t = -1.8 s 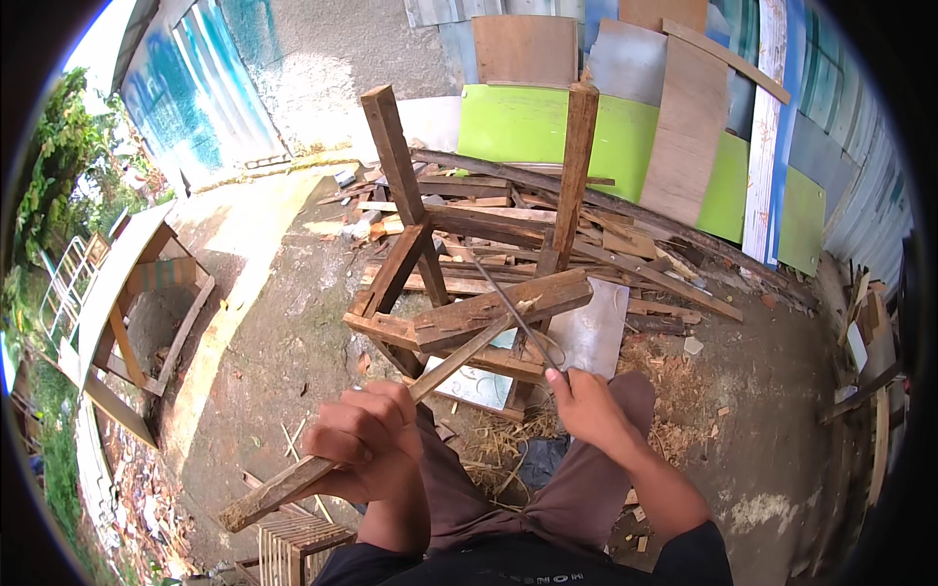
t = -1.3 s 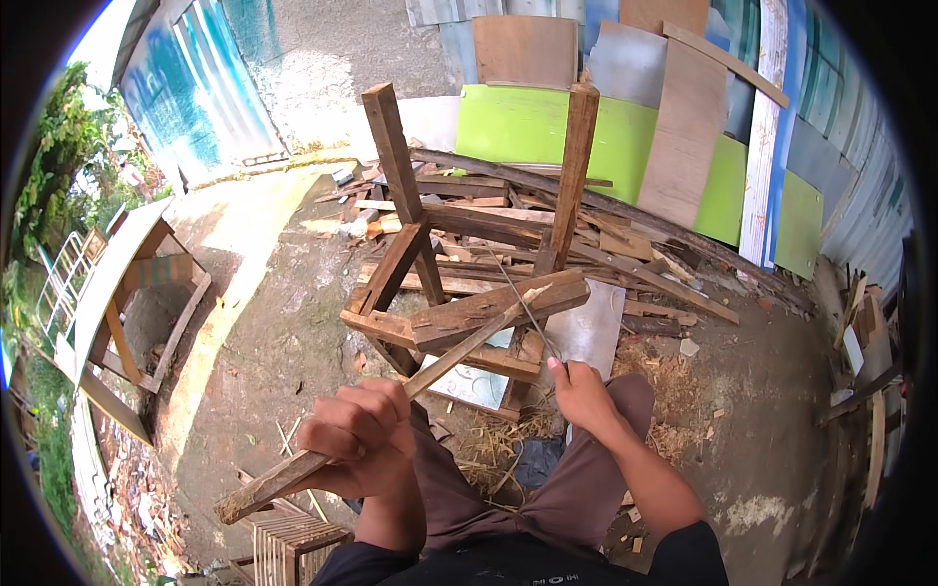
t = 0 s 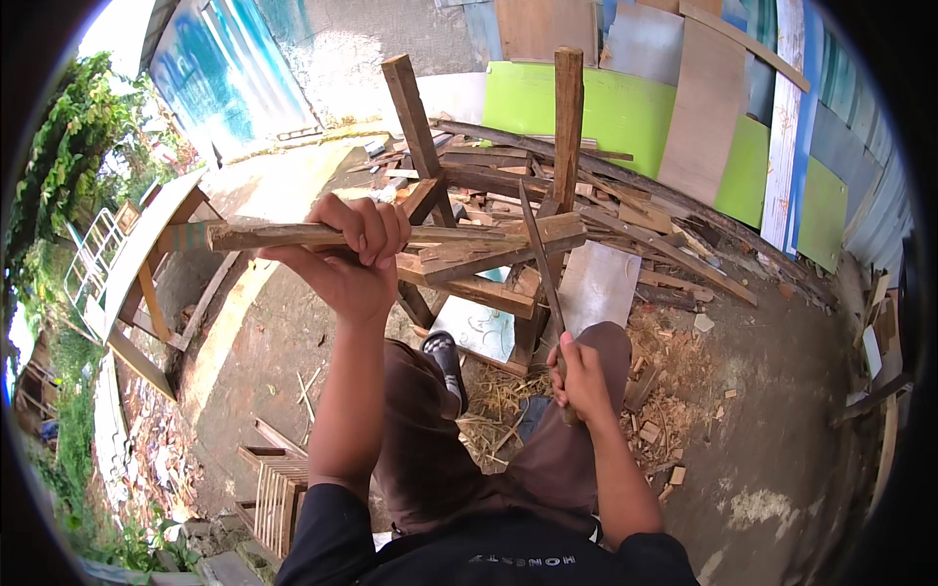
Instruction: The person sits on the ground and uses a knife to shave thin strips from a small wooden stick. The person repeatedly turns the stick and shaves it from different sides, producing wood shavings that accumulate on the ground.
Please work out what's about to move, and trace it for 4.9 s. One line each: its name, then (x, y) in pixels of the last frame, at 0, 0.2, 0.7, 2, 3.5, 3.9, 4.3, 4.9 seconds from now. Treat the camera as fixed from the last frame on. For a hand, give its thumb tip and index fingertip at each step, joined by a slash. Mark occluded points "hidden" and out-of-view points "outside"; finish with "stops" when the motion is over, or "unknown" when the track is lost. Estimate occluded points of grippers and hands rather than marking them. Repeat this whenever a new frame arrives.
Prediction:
thin wooden stick: (384, 234) (381, 222) (383, 144) (404, 188) (407, 186) (411, 186) (403, 198) (405, 195)
long machete-style knife: (550, 290) (542, 291) (533, 251) (509, 218) (476, 210) (512, 244) (468, 220) (502, 243)
left hand: (245, 258)/(347, 249) (244, 246)/(348, 237) (265, 125)/(345, 144) (237, 201)/(334, 210) (242, 198)/(331, 216) (245, 196)/(334, 215) (233, 194)/(318, 212) (236, 194)/(318, 212)
right hand: (567, 329)/(553, 362) (559, 337)/(544, 367) (546, 304)/(536, 328) (531, 273)/(531, 305) (509, 276)/(515, 299) (529, 288)/(530, 316) (503, 284)/(507, 296) (521, 284)/(525, 312)

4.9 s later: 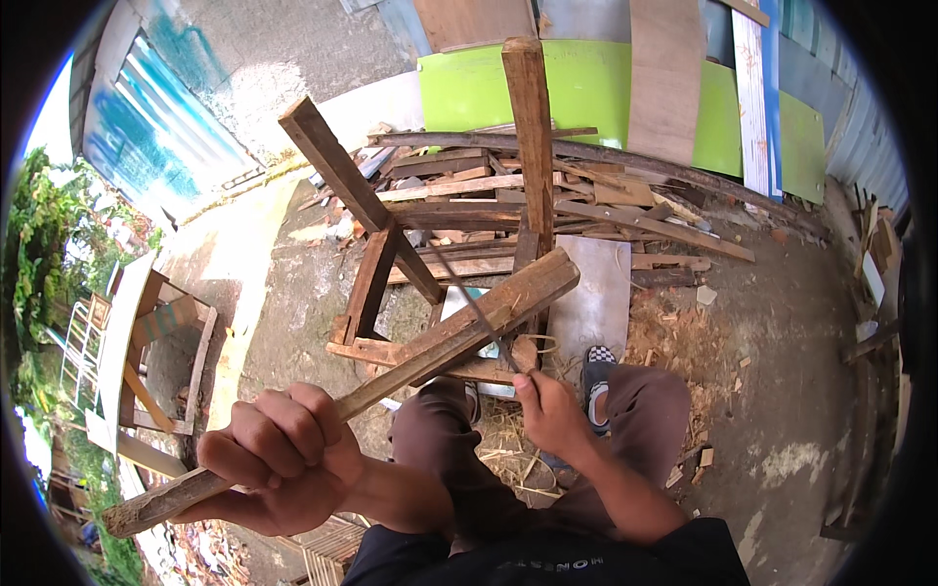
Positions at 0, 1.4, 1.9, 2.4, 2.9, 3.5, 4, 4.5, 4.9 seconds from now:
thin wooden stick: (352, 403) (355, 416) (376, 438) (394, 446) (392, 443) (400, 424) (385, 427) (365, 422) (363, 409)
long machete-style knife: (485, 325) (438, 338) (464, 341) (448, 347) (485, 331) (403, 369) (483, 332) (479, 316) (491, 314)
left hand: (172, 515)/(261, 483) (190, 535)/(282, 499) (231, 581)/(315, 520) outside/(343, 541) outside/(346, 528) outside/(358, 515) (242, 585)/(312, 525) (220, 558)/(300, 514) (212, 526)/(294, 488)
right hand: (518, 376)/(528, 397) (491, 408)/(498, 416) (500, 400)/(509, 419) (500, 425)/(505, 435) (513, 414)/(523, 420) (506, 433)/(511, 435) (504, 410)/(506, 432) (505, 385)/(513, 404) (520, 369)/(533, 382)

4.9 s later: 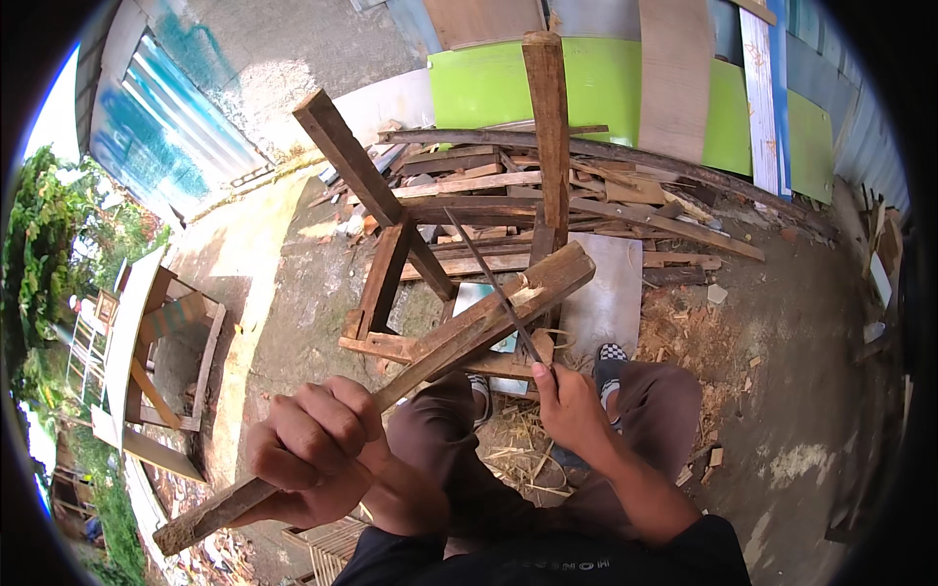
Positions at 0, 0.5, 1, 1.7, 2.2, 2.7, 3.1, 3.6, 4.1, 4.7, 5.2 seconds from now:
thin wooden stick: (381, 401) (372, 393) (376, 390) (377, 381) (378, 386) (376, 375) (384, 375) (335, 250) (360, 233) (359, 261) (347, 288)
long machete-style knife: (507, 308) (508, 310) (513, 311) (534, 327) (493, 341) (546, 334) (506, 337) (529, 346) (504, 303) (525, 301) (532, 314)
left hand: (219, 524)/(307, 484) (200, 507)/(284, 477) (207, 507)/(291, 475) (196, 493)/(286, 461) (205, 508)/(300, 472) (208, 480)/(298, 451) (216, 487)/(306, 457) (133, 212)/(238, 235) (149, 177)/(261, 209) (118, 248)/(251, 266) (122, 286)/(231, 300)
right hand: (537, 364)/(550, 377) (535, 367)/(547, 382) (538, 376)/(550, 388) (542, 402)/(553, 409) (546, 421)/(557, 427) (568, 394)/(578, 401) (558, 415)/(572, 431) (557, 407)/(551, 375) (543, 381)/(533, 332) (545, 364)/(543, 319) (550, 362)/(544, 324)

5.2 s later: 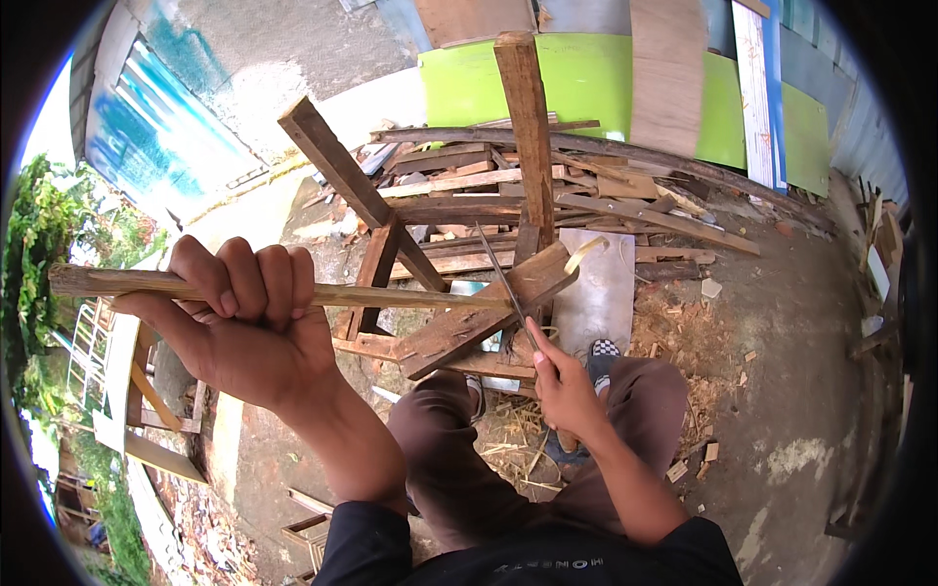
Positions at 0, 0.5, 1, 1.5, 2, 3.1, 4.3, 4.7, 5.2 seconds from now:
thin wooden stick: (322, 294) (328, 311) (332, 335) (334, 329) (334, 334) (336, 338) (337, 339) (334, 333) (331, 333)
long machete-style knife: (519, 312) (496, 301) (491, 296) (496, 298) (465, 307) (474, 302) (486, 303) (522, 319) (503, 308)
left hand: (118, 299)/(215, 309) (120, 346)/(220, 345) (117, 389)/(217, 381) (121, 385)/(225, 376) (116, 394)/(221, 386) (119, 395)/(217, 384) (120, 399)/(219, 397) (119, 389)/(211, 379) (127, 383)/(215, 375)
right hand: (537, 359)/(531, 322) (527, 369)/(521, 326) (525, 373)/(515, 334) (523, 375)/(514, 337) (521, 384)/(511, 344) (520, 391)/(508, 344) (520, 386)/(512, 338) (534, 364)/(526, 329) (528, 371)/(525, 326)

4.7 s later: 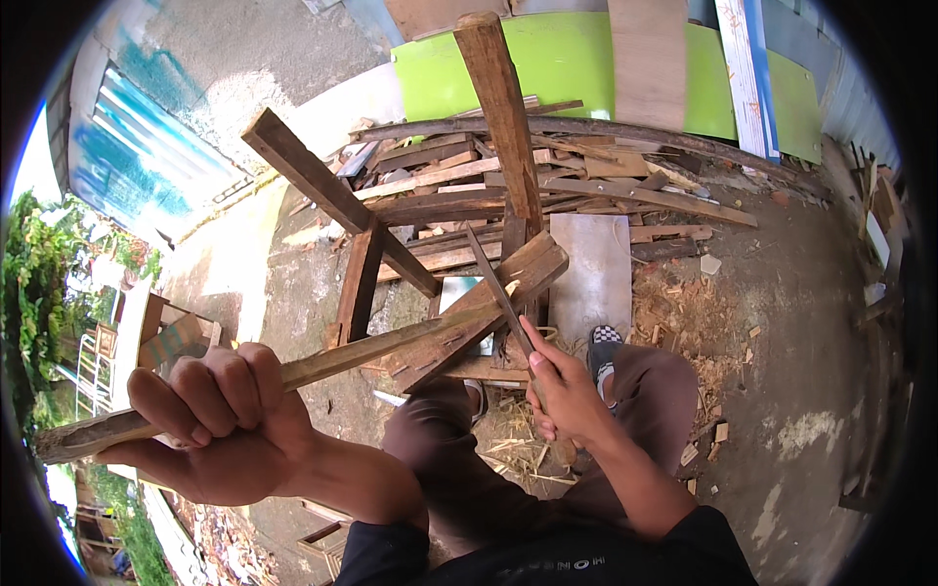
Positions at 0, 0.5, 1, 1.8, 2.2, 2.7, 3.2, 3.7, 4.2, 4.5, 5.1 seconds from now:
thin wooden stick: (302, 372) (299, 371) (328, 322) (403, 350) (397, 332) (499, 327) (583, 315) (642, 334) (623, 341) (505, 422) (276, 458)
long machete-style knife: (513, 322) (491, 313) (609, 294) (636, 298) (607, 297) (590, 316) (622, 310) (677, 320) (667, 320) (636, 307) (653, 301)
left hand: (103, 452)/(184, 434) (110, 443)/(189, 428) (157, 363)/(196, 364) (254, 320)/(269, 309) (291, 289)/(306, 252) (464, 242)/(488, 229) (515, 234)/(518, 215) (542, 414)/(540, 385) (545, 438)/(551, 416) (465, 404)/(476, 383) (109, 566)/(112, 565)
right hand: (529, 370)/(518, 332) (523, 377)/(517, 331) (615, 339)/(594, 333) (580, 386)/(591, 370) (562, 394)/(572, 382) (565, 384)/(563, 371) (581, 366)/(588, 347) (652, 321)/(649, 313) (637, 319)/(637, 317) (618, 320)/(610, 327) (643, 298)/(631, 306)

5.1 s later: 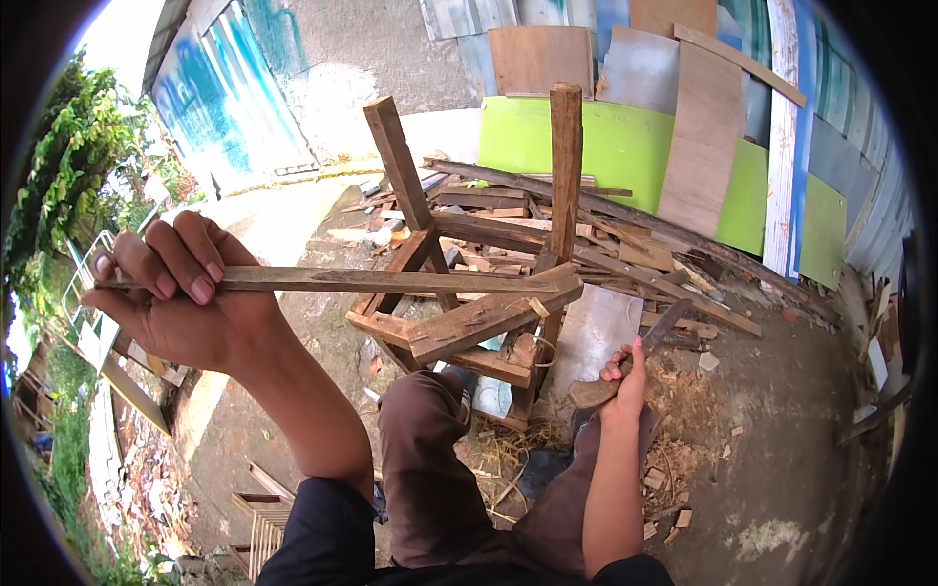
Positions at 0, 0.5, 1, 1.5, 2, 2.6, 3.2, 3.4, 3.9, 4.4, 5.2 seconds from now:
thin wooden stick: (344, 280) (381, 370) (383, 405) (395, 427) (399, 426) (408, 425) (414, 409) (419, 421) (409, 419) (412, 398) (420, 409)
long machete-style knife: (646, 346) (597, 330) (456, 358) (442, 356) (464, 350) (457, 377) (480, 341) (501, 357) (427, 399) (520, 338) (542, 327)
left hand: (86, 299)/(115, 269) (196, 456)/(270, 427) (234, 518)/(326, 491) (257, 546)/(355, 508) (271, 547)/(355, 509) (271, 540)/(355, 507) (276, 533)/(355, 500) (284, 540)/(360, 505) (265, 529)/(339, 504) (262, 518)/(345, 490) (287, 522)/(364, 492)
right hand: (638, 341)/(627, 347) (596, 371)/(569, 362) (504, 430)/(489, 388) (499, 427)/(480, 388) (516, 426)/(497, 389) (526, 422)/(504, 388) (538, 408)/(519, 370) (547, 416)/(521, 386) (517, 436)/(489, 402) (569, 412)/(572, 373) (590, 391)/(599, 386)

